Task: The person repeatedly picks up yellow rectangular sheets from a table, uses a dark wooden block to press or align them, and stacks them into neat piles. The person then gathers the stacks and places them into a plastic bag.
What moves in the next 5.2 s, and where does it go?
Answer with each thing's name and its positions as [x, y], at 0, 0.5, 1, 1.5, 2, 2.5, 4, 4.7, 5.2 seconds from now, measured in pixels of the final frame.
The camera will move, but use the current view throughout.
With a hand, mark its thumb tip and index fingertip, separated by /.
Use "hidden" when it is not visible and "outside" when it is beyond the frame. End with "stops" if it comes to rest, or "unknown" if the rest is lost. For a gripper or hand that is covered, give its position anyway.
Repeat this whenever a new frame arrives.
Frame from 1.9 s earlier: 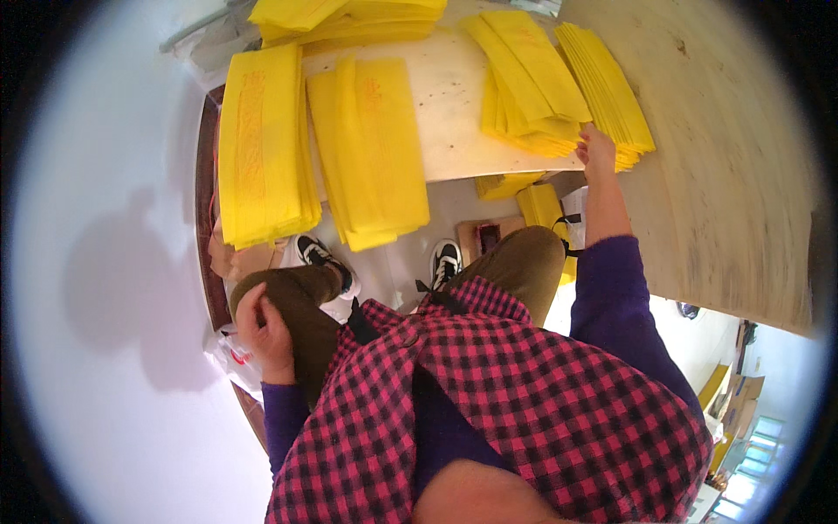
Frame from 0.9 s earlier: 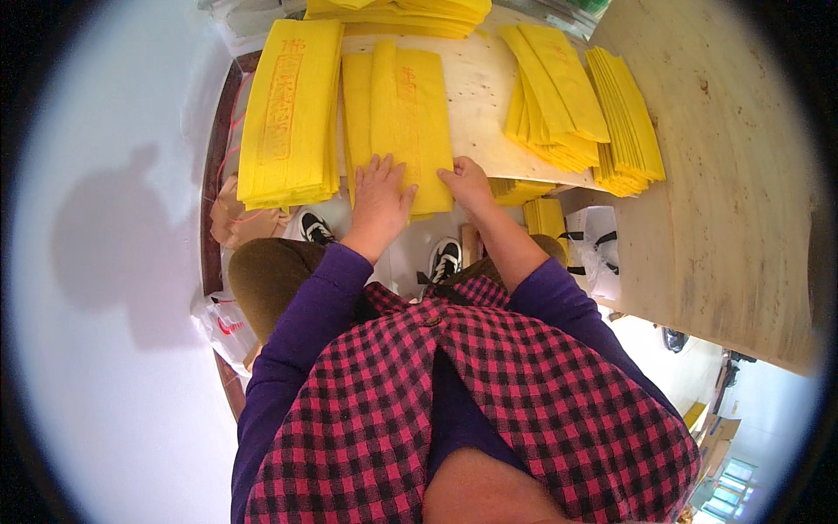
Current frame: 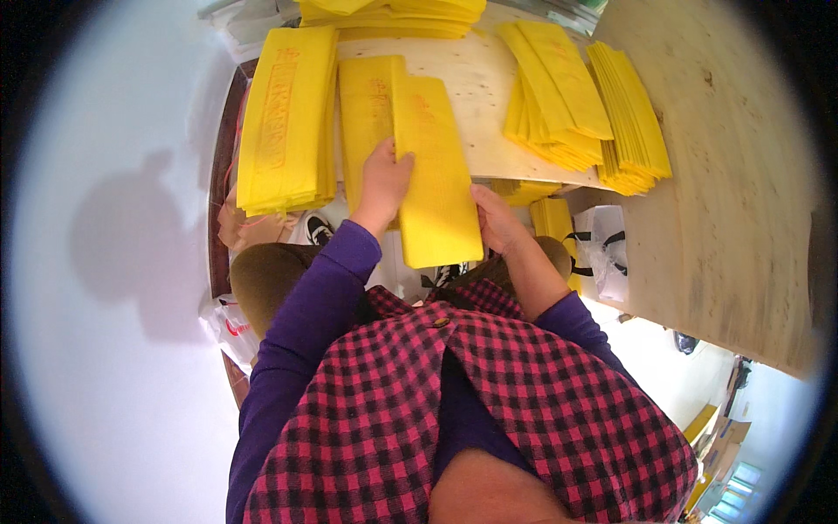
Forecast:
small stack of yellow printed sheets: [429, 168] [399, 135] [393, 137] [386, 140] [398, 184] [424, 174] [288, 110] stops
left hand: [411, 153]/[412, 141] [384, 150]/[360, 124] [373, 198]/[348, 174] [371, 193]/[374, 189] [377, 216]/[386, 209] [413, 210]/[397, 167] [263, 113]/[245, 91] [271, 113]/[253, 98] [218, 136]/[217, 131]
right hand: [468, 190]/[455, 187] [431, 151]/[428, 146] [423, 143]/[427, 132] [431, 171]/[438, 164] [430, 226]/[418, 221] [456, 152]/[435, 147] [320, 76]/[341, 58] [315, 80]/[325, 79] [370, 15]/[374, 24]

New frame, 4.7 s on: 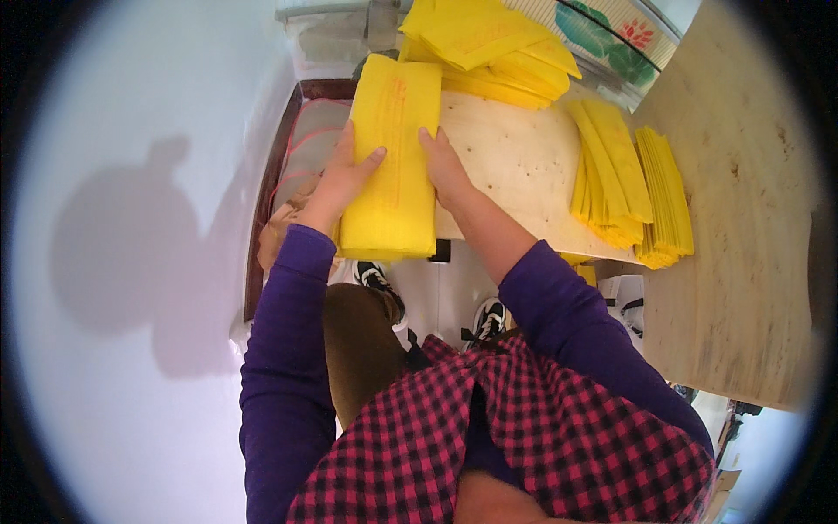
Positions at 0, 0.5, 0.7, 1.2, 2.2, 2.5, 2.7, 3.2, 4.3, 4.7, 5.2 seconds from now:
few yellow sheets with red print: [482, 33] [482, 33] [485, 36] [469, 55] [520, 214] [530, 218] [528, 221] [523, 229] [550, 218] [424, 143] [398, 155]
left hand: [376, 150]/[350, 127] [320, 159]/[310, 151] [304, 176]/[303, 168] [290, 182]/[290, 170] [471, 249]/[464, 233] [493, 276]/[487, 249] [478, 268]/[471, 245] [465, 263]/[468, 262] [476, 287]/[475, 248] [373, 201]/[354, 161] [361, 210]/[335, 180]
right hand: [424, 129]/[424, 127] [476, 74]/[474, 83] [476, 57]/[472, 63] [494, 93]/[490, 93] [517, 270]/[508, 271] [512, 275]/[502, 275] [510, 276]/[499, 276] [510, 284]/[500, 283] [542, 211]/[528, 195] [440, 118]/[425, 110] [423, 135]/[423, 120]

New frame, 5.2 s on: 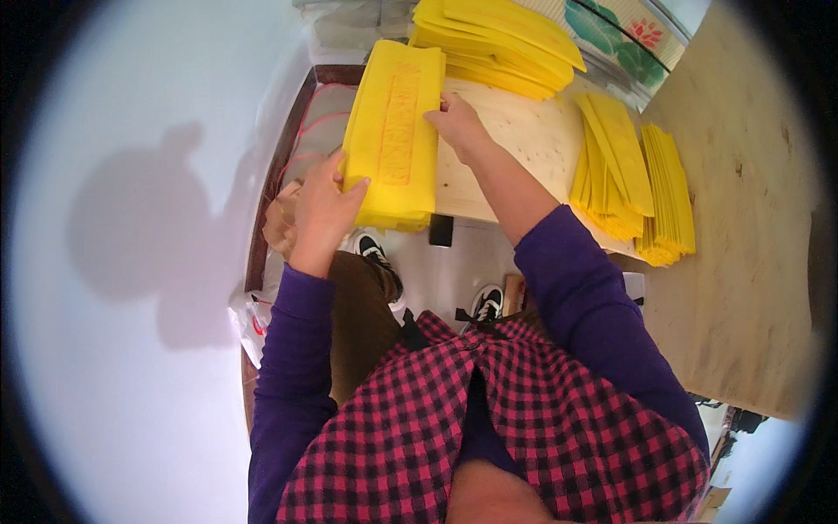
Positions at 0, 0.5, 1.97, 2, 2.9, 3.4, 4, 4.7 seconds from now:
thick stack of yellow printed sheets: [392, 151] [394, 141] [415, 141] [415, 140] [490, 93] [504, 90] [507, 90] [511, 104]
left hand: [359, 178]/[338, 150] [340, 119]/[354, 128] [389, 121]/[393, 127] [388, 123]/[392, 128] [469, 96]/[453, 45] [486, 125]/[477, 81] [475, 119]/[456, 59] [477, 107]/[468, 66]
right hand: [425, 115]/[427, 101] [449, 103]/[437, 122] [438, 109]/[425, 125] [437, 110]/[423, 125] [537, 101]/[527, 61] [535, 132]/[522, 89] [520, 137]/[513, 104] [521, 143]/[515, 104]

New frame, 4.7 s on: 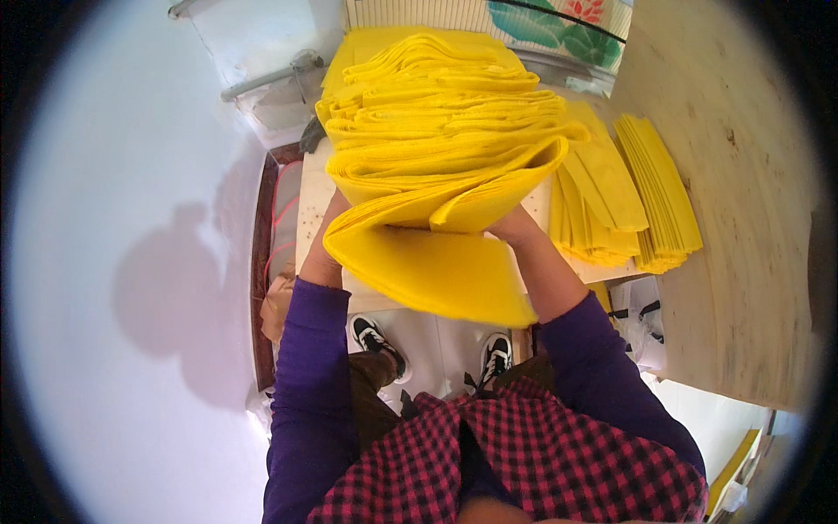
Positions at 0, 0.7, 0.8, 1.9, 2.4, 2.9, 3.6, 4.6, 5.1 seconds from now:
thick stack of yellow printed sheets: [445, 170] [435, 267] [435, 274] [442, 255] [456, 277] [462, 287] [447, 269] [437, 264] [448, 274]
left hand: [396, 204]/[378, 151] [365, 131]/[382, 126] [384, 171]/[394, 168] [386, 233]/[386, 229] [393, 321]/[400, 290] [380, 320]/[401, 290] [367, 306]/[377, 283] [363, 310]/[379, 309] [367, 308]/[386, 309]
right hand: [458, 229]/[451, 167] [480, 144]/[454, 151] [467, 176]/[438, 184] [482, 242]/[466, 245] [497, 298]/[496, 287] [486, 292]/[477, 291] [515, 314]/[506, 317] [472, 322]/[468, 325] [489, 293]/[449, 302]

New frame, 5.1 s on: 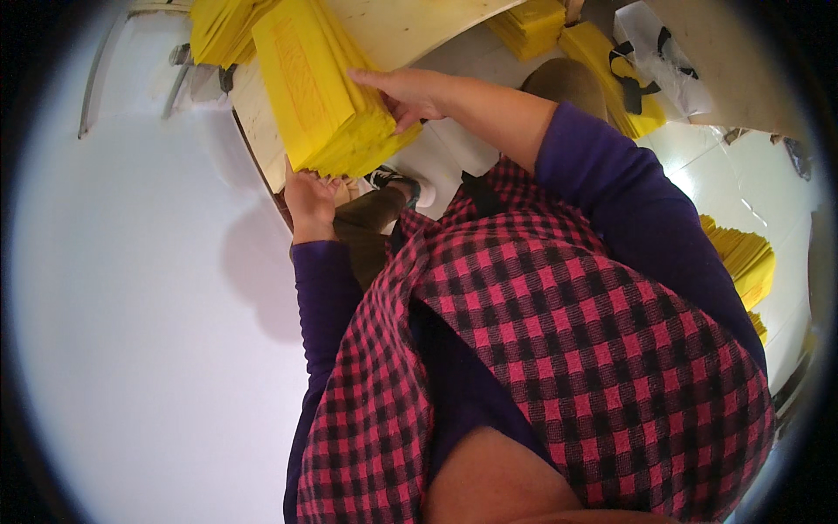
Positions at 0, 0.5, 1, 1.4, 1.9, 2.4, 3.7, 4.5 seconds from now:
left hand: [286, 153]/[312, 144] [289, 150]/[314, 147] [295, 152]/[322, 143] [308, 182]/[322, 171] [372, 166]/[377, 147] [365, 172]/[369, 162] [371, 153]/[381, 155] [378, 155]/[384, 154]
right hand: [348, 74]/[355, 104] [335, 70]/[334, 96] [337, 87]/[343, 95] [326, 58]/[329, 66] [323, 48]/[325, 63] [343, 61]/[344, 70] [381, 66]/[390, 67] [403, 51]/[408, 59]

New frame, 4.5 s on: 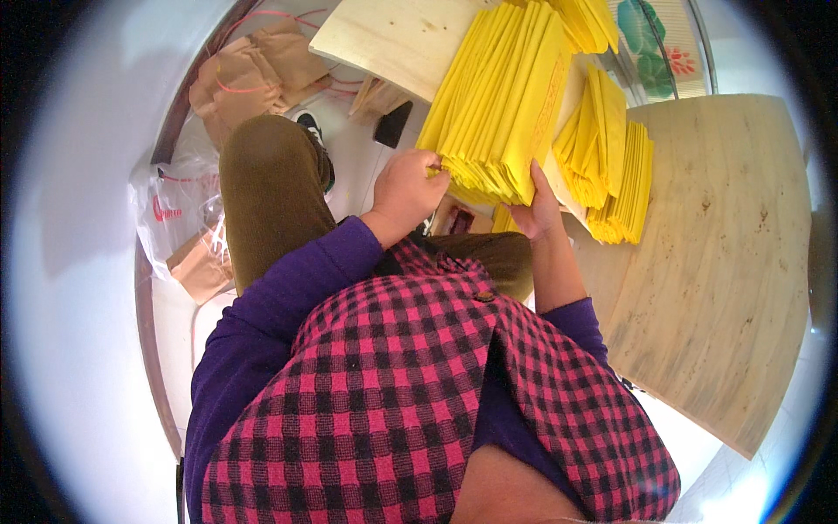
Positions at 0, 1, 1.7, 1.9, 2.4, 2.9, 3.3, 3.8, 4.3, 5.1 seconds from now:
thick stack of yellow printed sheets: [500, 105] [506, 102] [505, 103] [504, 102] [504, 100] [498, 101] [501, 97] [494, 92] [486, 91] [463, 84]
left hand: [443, 175]/[434, 174] [494, 97]/[484, 109] [510, 121]/[478, 94] [506, 119]/[478, 95] [495, 101]/[467, 86] [460, 85]/[429, 79] [473, 107]/[451, 91] [504, 56]/[478, 45] [522, 26]/[500, 30] [517, 5]/[498, 13]
right hand: [536, 161]/[513, 152] [549, 137]/[515, 132] [542, 143]/[515, 142] [543, 142]/[515, 141] [538, 133]/[514, 133] [554, 140]/[516, 134] [557, 140]/[512, 128] [570, 112]/[532, 100] [573, 95]/[537, 85] [575, 55]/[546, 42]

